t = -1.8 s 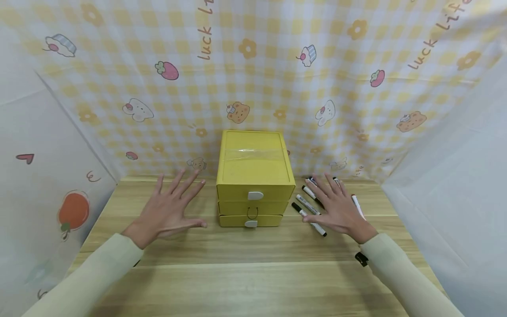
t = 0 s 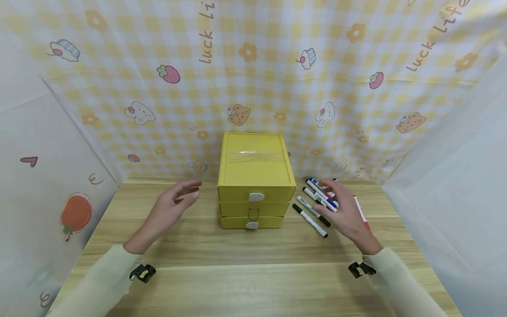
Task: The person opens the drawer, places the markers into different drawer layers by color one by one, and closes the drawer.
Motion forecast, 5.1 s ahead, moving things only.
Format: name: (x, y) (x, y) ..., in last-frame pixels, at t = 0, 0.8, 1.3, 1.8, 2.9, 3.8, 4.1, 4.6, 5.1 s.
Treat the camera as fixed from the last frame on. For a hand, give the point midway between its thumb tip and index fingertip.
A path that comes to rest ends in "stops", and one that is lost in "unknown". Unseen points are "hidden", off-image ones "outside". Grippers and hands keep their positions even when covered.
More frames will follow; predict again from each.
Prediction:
yellow top drawer with white tab: (257, 194) (257, 194) (257, 194) (256, 194) (258, 201) (258, 210) (259, 213) (259, 217) (259, 218)
left hand: (194, 187) (215, 180) stops
right hand: (313, 193) (272, 201) (263, 198) (259, 198) (262, 212) (264, 228) (264, 234) (265, 241) (272, 242)

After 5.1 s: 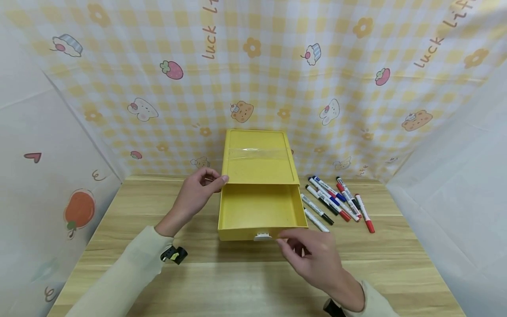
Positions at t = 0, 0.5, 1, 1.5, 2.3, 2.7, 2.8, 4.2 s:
black-capped marker with white end: (317, 210) (317, 210) (317, 210) (317, 210) (317, 210) (316, 209) (316, 209) (321, 195)
right hand: (276, 240) (311, 209) (323, 200) (323, 211) (323, 220) (323, 220) (323, 219) (331, 204)

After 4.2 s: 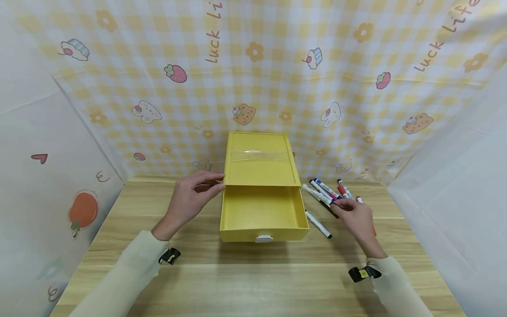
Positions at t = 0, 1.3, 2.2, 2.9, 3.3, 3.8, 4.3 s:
black-capped marker with white end: (322, 196) (316, 190) (273, 195) (255, 197) (252, 200) (248, 211) (247, 213)
right hand: (332, 206) (327, 198) (286, 198) (264, 199) (270, 205) (268, 219) (267, 224)

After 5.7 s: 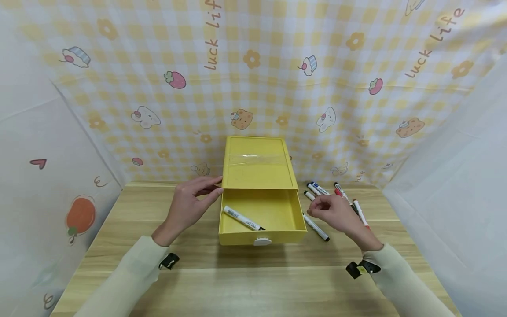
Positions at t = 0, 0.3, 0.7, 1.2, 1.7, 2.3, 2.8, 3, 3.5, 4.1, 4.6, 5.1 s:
black-capped white marker with black end: (314, 226) (314, 226) (314, 226) (313, 225) (314, 222) (315, 214) (317, 205) (319, 203) (322, 196) (322, 188) (319, 180) (300, 186)
right hand: (307, 213) (312, 220) (316, 229) (315, 233) (316, 228) (320, 222) (324, 214) (326, 211) (326, 204) (328, 195) (328, 189) (310, 193)

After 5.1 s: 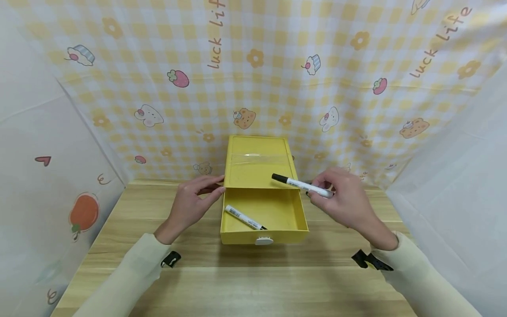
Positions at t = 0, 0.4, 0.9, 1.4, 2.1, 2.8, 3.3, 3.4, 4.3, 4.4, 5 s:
black-capped white marker with black end: (303, 186) (286, 193) (274, 199) (265, 204) (258, 204) (252, 209) (253, 211) stops
right hand: (312, 193) (297, 199) (284, 204) (275, 207) (267, 203) (259, 210) (260, 214) (260, 215) (260, 214) (260, 214) (266, 204)

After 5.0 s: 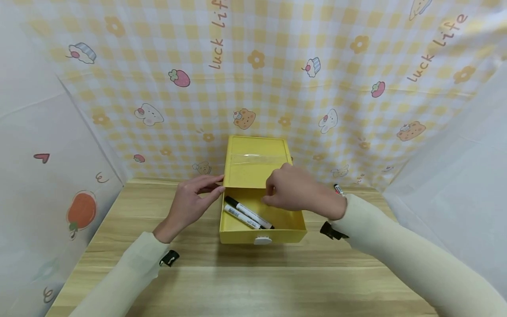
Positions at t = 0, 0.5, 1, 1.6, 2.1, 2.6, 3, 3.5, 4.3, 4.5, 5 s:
black-capped marker with dark label: hidden (321, 207) (321, 207) (321, 207) (320, 206) (318, 208) (315, 209) (314, 209) (316, 194) (317, 190) (320, 184)
right hand: (266, 204) (302, 195) (320, 203) (325, 213) (323, 215) (321, 217) (317, 218) (316, 218) (322, 204) (323, 200) (326, 192)

